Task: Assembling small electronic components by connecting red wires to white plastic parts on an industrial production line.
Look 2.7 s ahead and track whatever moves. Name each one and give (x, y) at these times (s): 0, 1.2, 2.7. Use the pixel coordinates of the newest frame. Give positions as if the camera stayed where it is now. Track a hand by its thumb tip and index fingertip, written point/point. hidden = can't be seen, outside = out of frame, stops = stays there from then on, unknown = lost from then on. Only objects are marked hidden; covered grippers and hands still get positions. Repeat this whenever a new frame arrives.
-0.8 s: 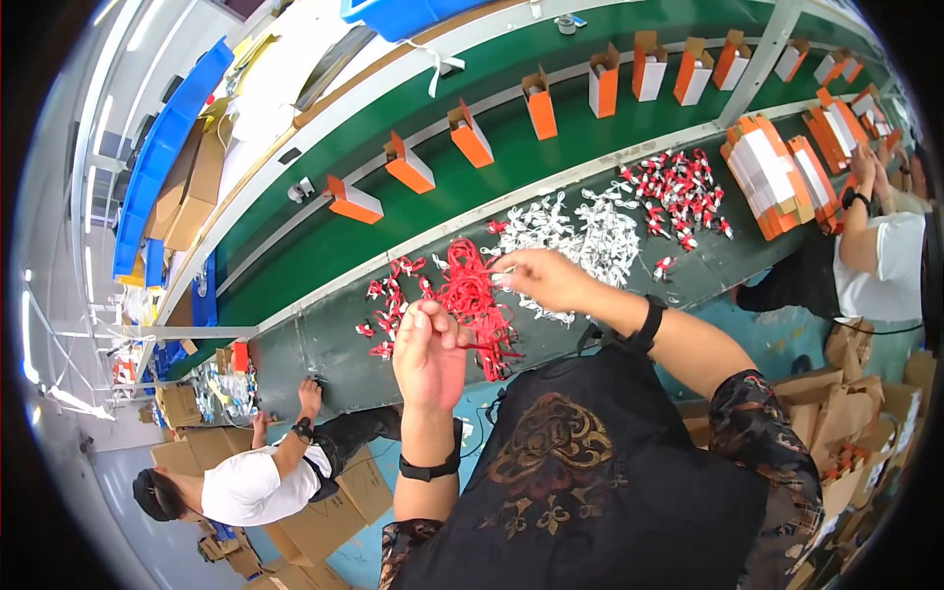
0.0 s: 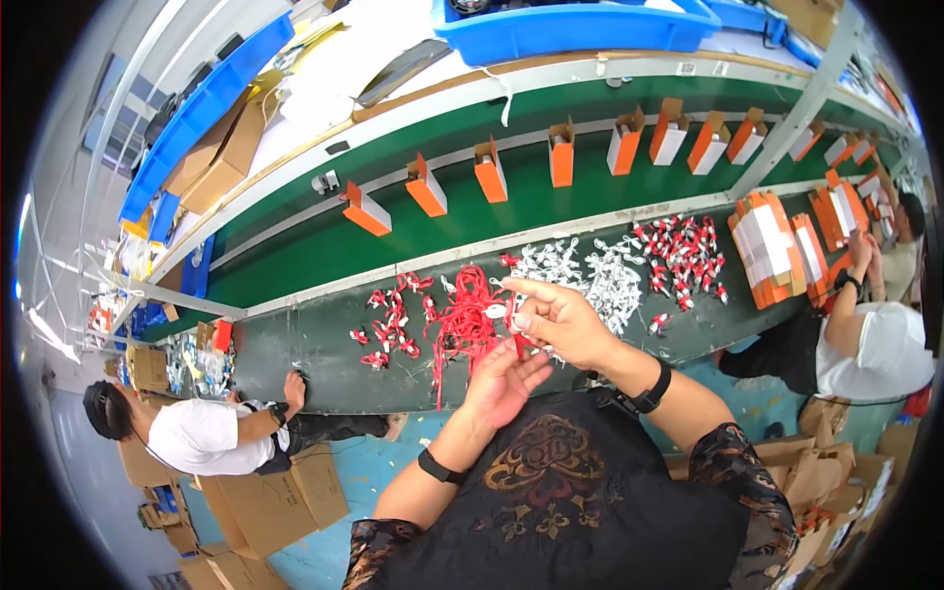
red cord: (515, 327) (477, 329) hidden
small white part: (521, 320) (482, 347) hidden
left hand: (516, 347)/(522, 342) (463, 308)/(478, 312) (408, 166)/(402, 163)
right hand: (518, 322)/(504, 287) (489, 326)/(486, 332) (538, 297)/(536, 284)

